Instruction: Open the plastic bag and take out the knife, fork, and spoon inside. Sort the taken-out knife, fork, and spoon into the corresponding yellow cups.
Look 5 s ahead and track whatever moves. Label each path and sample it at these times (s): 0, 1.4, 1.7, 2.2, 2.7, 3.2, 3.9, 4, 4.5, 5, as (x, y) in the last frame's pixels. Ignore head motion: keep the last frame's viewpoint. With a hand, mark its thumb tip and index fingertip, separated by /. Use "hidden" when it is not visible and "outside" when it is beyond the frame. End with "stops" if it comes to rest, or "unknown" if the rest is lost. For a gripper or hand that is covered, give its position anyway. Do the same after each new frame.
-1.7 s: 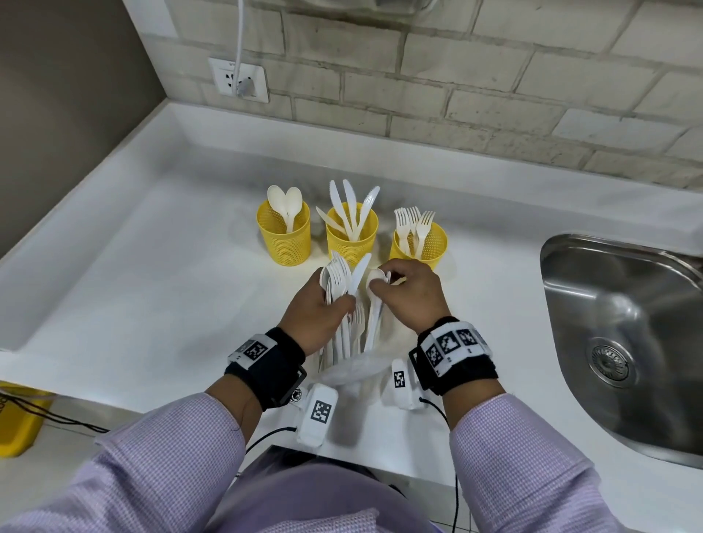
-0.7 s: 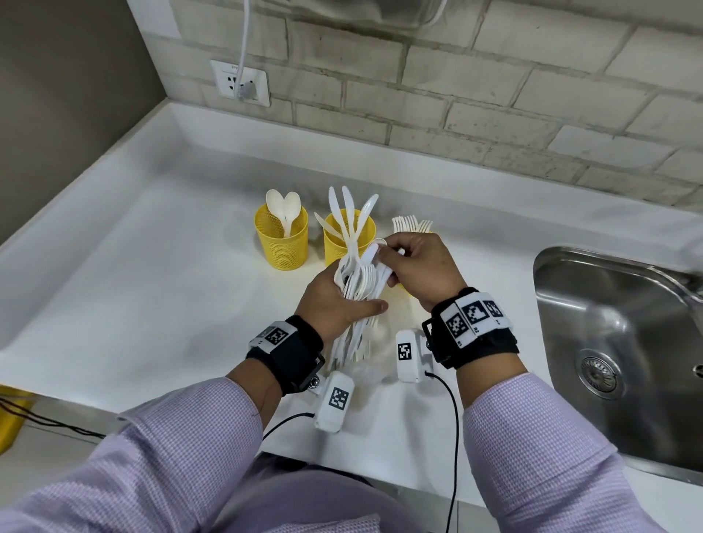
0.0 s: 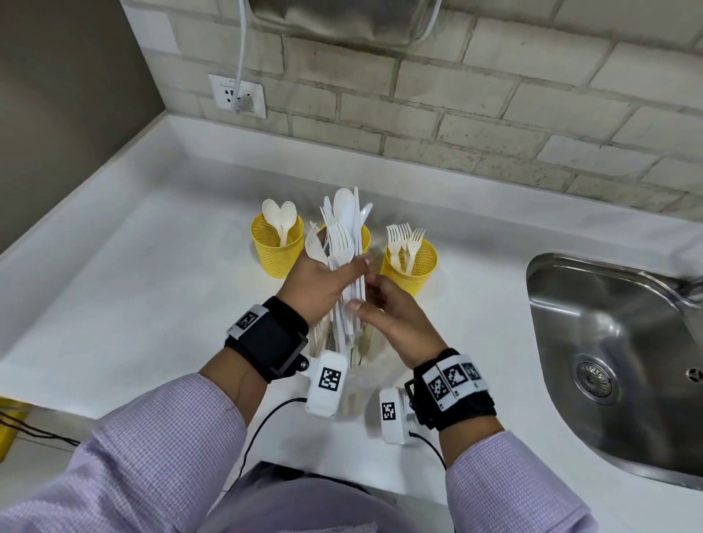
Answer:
bunch of mixed white plastic cutlery: (342, 262) (363, 226) (370, 272) (383, 255) (341, 232) (309, 240) (296, 223) (294, 221) (294, 216) (283, 209)
left hand: (367, 257)/(358, 249) (413, 261)/(412, 250) (420, 307)/(411, 275) (405, 294)/(402, 270) (363, 255)/(361, 242) (299, 210)/(312, 215) (324, 236)/(320, 248) (323, 235)/(321, 243) (324, 235)/(321, 225) (315, 227)/(318, 220)
right hand: (348, 298)/(351, 274) (389, 284)/(347, 284) (381, 287)/(361, 266) (391, 266)/(357, 256) (369, 229)/(341, 228) (365, 204)/(367, 196) (346, 199)/(356, 180) (344, 199)/(355, 182) (344, 203)/(348, 203) (352, 190)/(354, 193)

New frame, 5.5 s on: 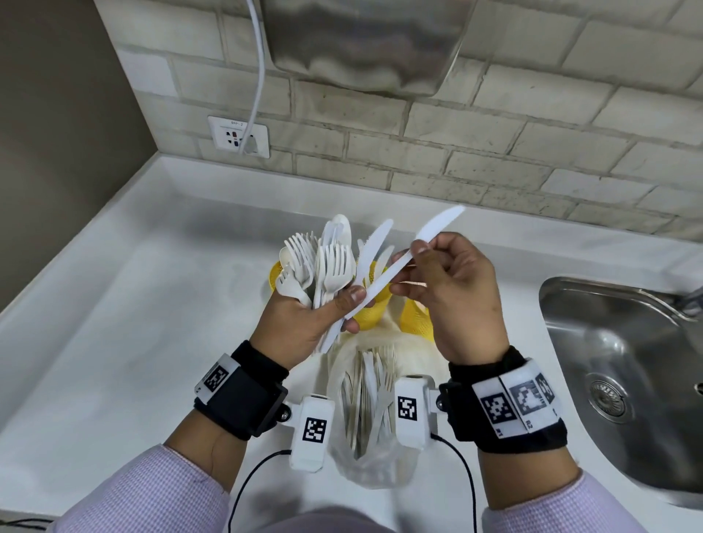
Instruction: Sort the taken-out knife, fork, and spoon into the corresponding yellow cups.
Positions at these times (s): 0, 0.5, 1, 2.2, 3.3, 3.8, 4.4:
bunch of mixed white plastic cutlery: (324, 276) (319, 269) (320, 270) (339, 280) (320, 276) (329, 279) (342, 287)
bunch of white plastic knives: (404, 259) (440, 256) (369, 256) (387, 251) (449, 213) (383, 188) (440, 143)
left hand: (360, 289)/(363, 287) (353, 280)/(354, 275) (357, 279)/(355, 279) (367, 289)/(368, 282) (360, 292)/(354, 299) (366, 296)/(360, 305) (370, 307)/(366, 308)
right hand: (419, 243)/(416, 251) (442, 267)/(434, 247) (372, 275)/(367, 276) (380, 261)/(375, 267) (422, 238)/(412, 246) (362, 220)/(363, 226) (410, 175)/(410, 182)

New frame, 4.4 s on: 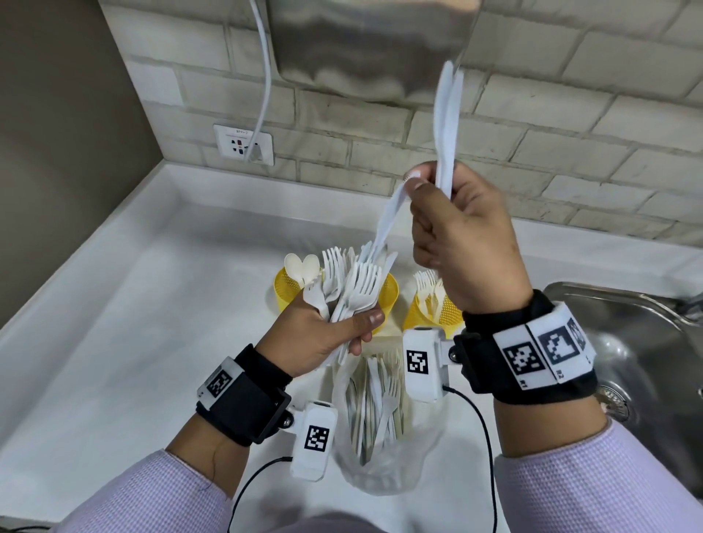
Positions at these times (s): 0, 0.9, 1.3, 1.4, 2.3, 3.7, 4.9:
bunch of mixed white plastic cutlery: (348, 295) (348, 295) (345, 292) (343, 291) (346, 296) (334, 287) (354, 295)
bunch of white plastic knives: (445, 154) (510, 165) (514, 170) (477, 176) (460, 168) (514, 193) (436, 213)
left hand: (375, 314)/(372, 314) (379, 317)/(376, 316) (375, 314)/(375, 316) (375, 313)/(374, 317) (382, 322)/(380, 324) (369, 305)/(373, 307) (381, 314)/(385, 306)
right hand: (416, 185)/(416, 191) (486, 175)/(470, 182) (499, 178)/(471, 188) (478, 181)/(443, 205) (415, 200)/(420, 201) (467, 192)/(466, 222) (390, 233)/(385, 234)

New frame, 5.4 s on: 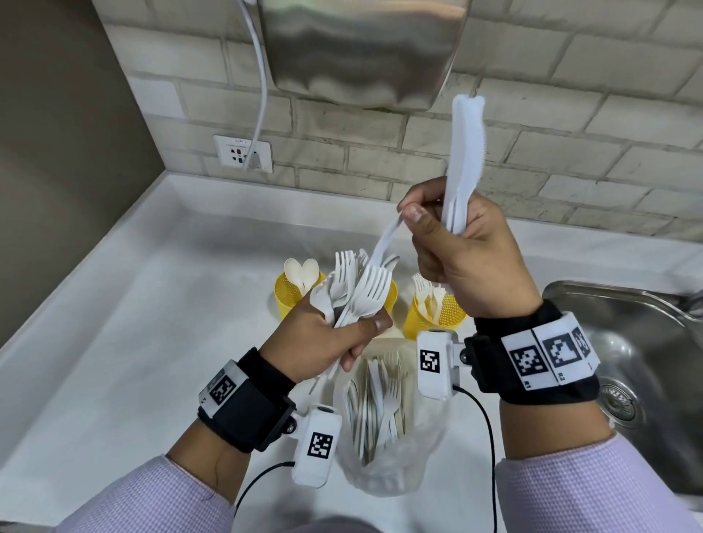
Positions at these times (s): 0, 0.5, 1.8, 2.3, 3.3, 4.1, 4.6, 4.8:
bunch of mixed white plastic cutlery: (353, 298) (355, 298) (363, 288) (362, 300) (358, 297) stops
bunch of white plastic knives: (461, 185) (461, 199) (507, 209) (465, 218) (492, 195) (528, 198) (439, 213) (439, 214)
left hand: (381, 317)/(376, 325) (379, 316)/(372, 322) (375, 299)/(365, 298) (394, 321)/(377, 330) (384, 316)/(374, 321) (393, 320)/(379, 325) (381, 322)/(377, 330) (385, 324)/(378, 330)
right hand: (406, 209)/(405, 213) (411, 225)/(408, 228) (446, 226)/(462, 249) (408, 259)/(410, 261) (430, 217)/(431, 228) (456, 200)/(488, 229) (401, 259)/(388, 245) (402, 266)/(390, 246)

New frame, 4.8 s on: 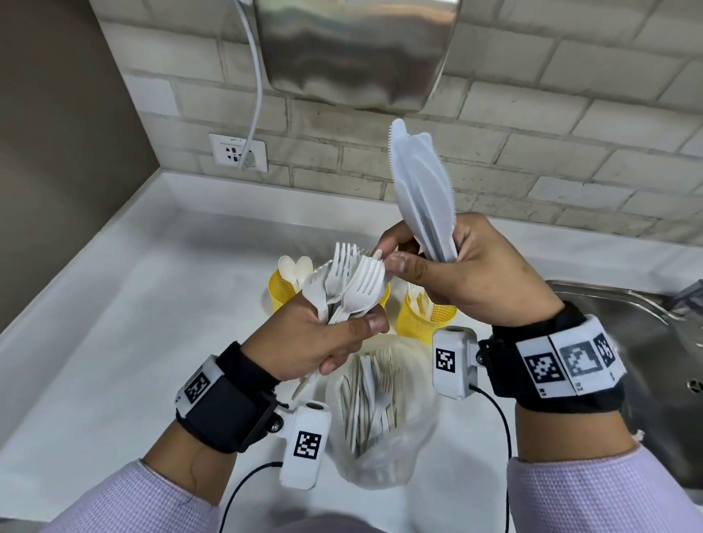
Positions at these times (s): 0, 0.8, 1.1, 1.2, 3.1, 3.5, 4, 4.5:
bunch of mixed white plastic cutlery: (346, 291) (351, 296) (351, 296) (350, 296) (352, 308) (308, 287) (233, 250) (287, 268)
bunch of white plastic knives: (427, 209) (432, 213) (456, 179) (474, 166) (531, 225) (510, 236) (383, 298) (374, 310)
left hand: (376, 317)/(369, 322) (389, 327)/(387, 340) (385, 325)/(381, 338) (385, 324)/(382, 337) (343, 278)/(369, 298) (365, 278)/(372, 273) (275, 231)/(295, 229) (330, 256)/(341, 258)
right hand: (392, 260)/(380, 239) (392, 259)/(380, 240) (409, 213)/(403, 224) (422, 196)/(408, 210) (511, 211)/(494, 209) (497, 220)/(465, 244) (362, 288)/(346, 308) (351, 292)/(352, 322)

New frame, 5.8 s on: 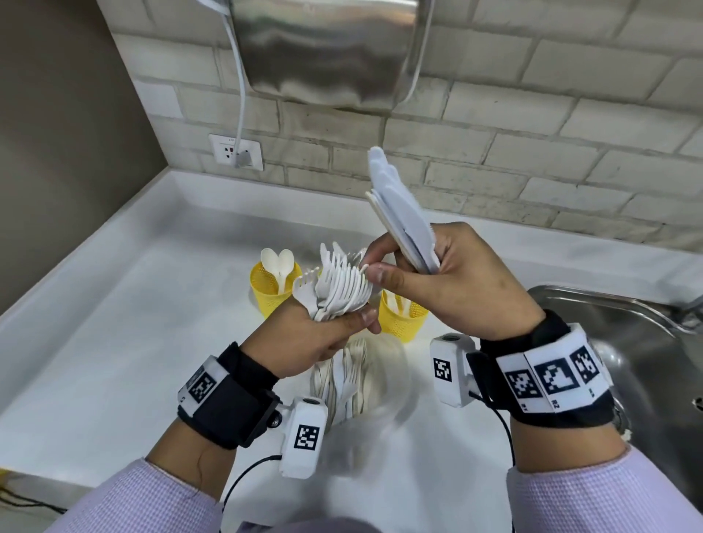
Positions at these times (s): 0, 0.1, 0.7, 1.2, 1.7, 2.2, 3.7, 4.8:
bunch of mixed white plastic cutlery: (334, 292) (342, 298) (382, 293) (379, 282) (380, 285) (373, 284) (237, 269) (243, 267)
bunch of white plastic knives: (408, 225) (416, 233) (533, 195) (538, 216) (532, 240) (470, 253) (352, 250) (326, 255)
left hand: (378, 305)/(371, 324) (381, 311)/(380, 329) (418, 311)/(395, 331) (413, 291)/(400, 313) (419, 278)/(425, 305) (405, 277)/(396, 296) (275, 274)/(240, 297) (283, 272)/(254, 299)
right hand: (371, 266)/(371, 265) (382, 277)/(382, 275) (462, 232)/(460, 233) (496, 205)/(504, 213) (500, 224)/(501, 237) (427, 249)/(434, 284) (331, 244)/(347, 281) (324, 254)/(334, 262)

